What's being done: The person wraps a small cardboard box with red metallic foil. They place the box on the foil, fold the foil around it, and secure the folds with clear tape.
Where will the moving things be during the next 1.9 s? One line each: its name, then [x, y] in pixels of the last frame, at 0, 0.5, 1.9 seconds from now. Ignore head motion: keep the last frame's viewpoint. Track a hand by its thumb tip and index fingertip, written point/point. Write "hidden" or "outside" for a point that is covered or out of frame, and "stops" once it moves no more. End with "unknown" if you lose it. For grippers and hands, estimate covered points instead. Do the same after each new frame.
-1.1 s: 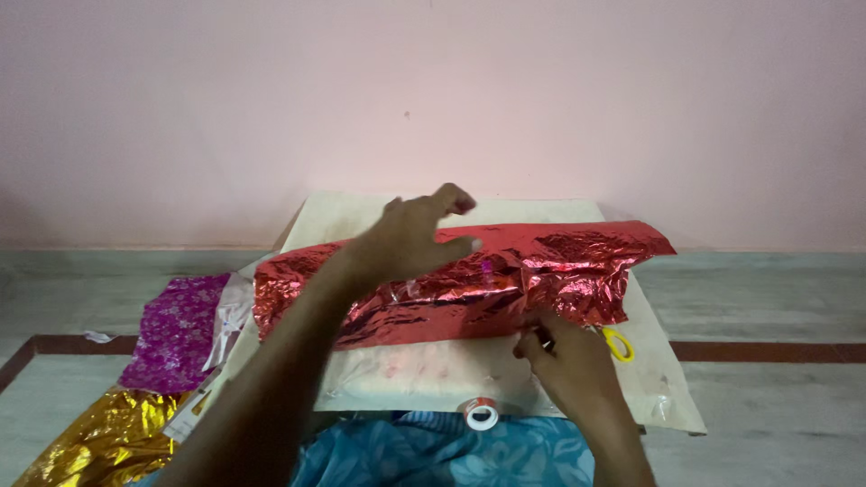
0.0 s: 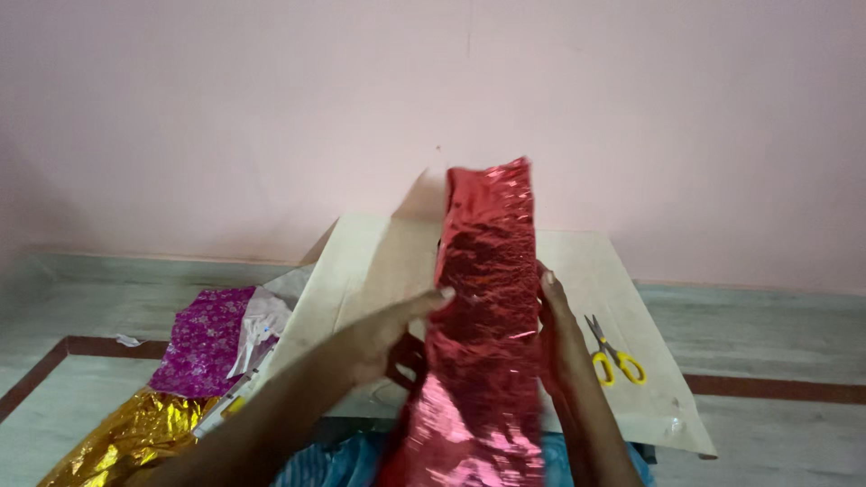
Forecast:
box wrapped in red metallic foil: [487, 325] [483, 352] [488, 349]
left hand: [446, 295]/[445, 298] [414, 313]/[436, 348] [454, 277]/[459, 282]
right hand: [550, 277]/[530, 262] [526, 294]/[498, 292] [505, 259]/[486, 279]

